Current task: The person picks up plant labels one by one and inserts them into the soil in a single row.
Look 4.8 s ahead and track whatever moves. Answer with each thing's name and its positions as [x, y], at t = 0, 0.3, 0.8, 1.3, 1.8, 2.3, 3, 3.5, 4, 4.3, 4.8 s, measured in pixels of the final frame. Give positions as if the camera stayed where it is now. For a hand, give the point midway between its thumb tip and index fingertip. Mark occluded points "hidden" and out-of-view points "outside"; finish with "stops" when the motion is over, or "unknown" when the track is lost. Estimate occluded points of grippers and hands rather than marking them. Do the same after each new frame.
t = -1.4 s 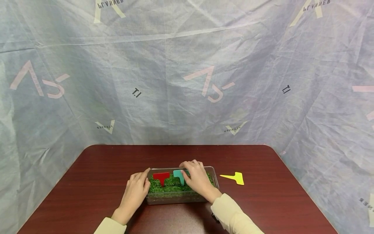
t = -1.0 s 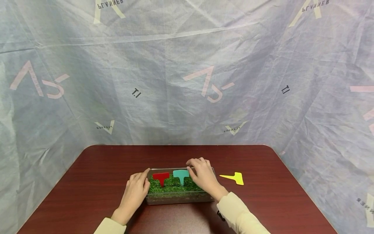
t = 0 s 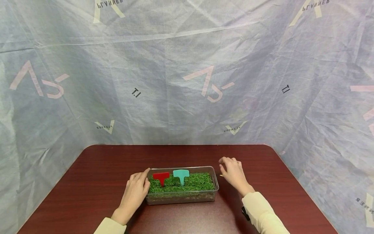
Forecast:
yellow plant label: [236, 178] [236, 178] [236, 177] [236, 177] [236, 177] [236, 177] [236, 177] [236, 176] [234, 170] [233, 167] [230, 162]
right hand: [221, 165] [229, 168] [236, 173] [238, 177] [239, 177] [239, 176] [238, 176] [240, 173] [238, 169] [237, 165] [234, 160]

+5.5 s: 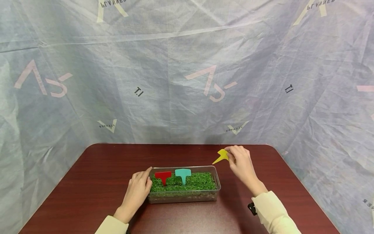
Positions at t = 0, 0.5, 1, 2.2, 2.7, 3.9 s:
yellow plant label: [223, 155] [212, 160] [205, 169] [202, 175] stops
right hand: [227, 153] [216, 157] [208, 165] [202, 171] stops

